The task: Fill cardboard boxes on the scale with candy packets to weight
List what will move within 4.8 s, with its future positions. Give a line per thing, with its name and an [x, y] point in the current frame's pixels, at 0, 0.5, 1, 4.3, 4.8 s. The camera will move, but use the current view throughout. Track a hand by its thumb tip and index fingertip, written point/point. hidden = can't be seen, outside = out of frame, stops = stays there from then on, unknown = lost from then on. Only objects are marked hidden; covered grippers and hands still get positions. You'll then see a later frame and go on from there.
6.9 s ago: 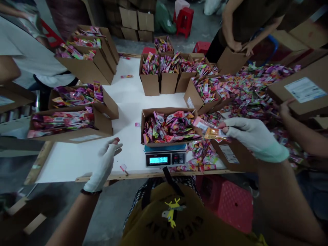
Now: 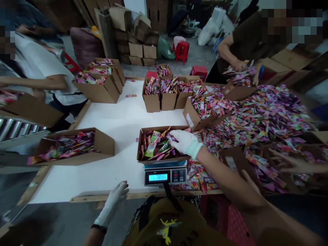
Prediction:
handful of pink and green candy packets: [172, 140] [213, 134] [221, 139] hidden hidden
right hand: [173, 141]/[171, 135] [216, 127]/[220, 124] [224, 138]/[225, 137] [193, 145]/[192, 140] unknown

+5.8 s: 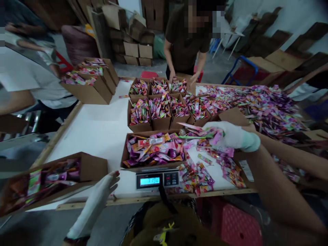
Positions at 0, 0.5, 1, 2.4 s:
large handful of pink candy packets: [205, 135] [146, 148] [150, 146] [150, 146]
left hand: [112, 174]/[116, 174] [100, 194]/[107, 193] [115, 191]/[117, 189] [113, 190]/[118, 186]
right hand: [206, 144]/[198, 134] [166, 159]/[152, 145] unknown

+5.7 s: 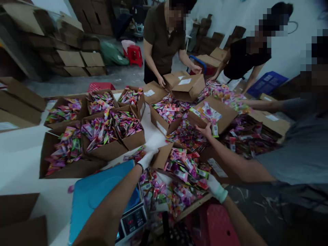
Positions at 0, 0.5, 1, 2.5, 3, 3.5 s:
handful of multicolored candy packets: hidden hidden hidden hidden [69, 221] [169, 189]

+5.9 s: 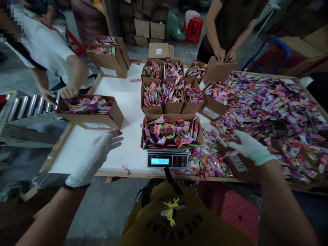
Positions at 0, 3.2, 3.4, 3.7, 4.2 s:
open cardboard box of candy packets: hidden [187, 123] [169, 124] stops
right hand: [229, 140]/[230, 134] [225, 138]/[220, 131] [197, 128]/[195, 124] [221, 126]/[225, 112] [180, 129]/[167, 110]

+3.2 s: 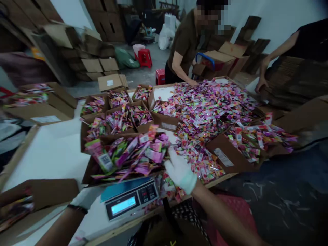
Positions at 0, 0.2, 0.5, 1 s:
open cardboard box of candy packets: [127, 159] [110, 167] [112, 167] [112, 167]
right hand: [169, 160]/[168, 151] [140, 160]/[142, 153] [151, 155]/[159, 134] [113, 174]/[94, 156]

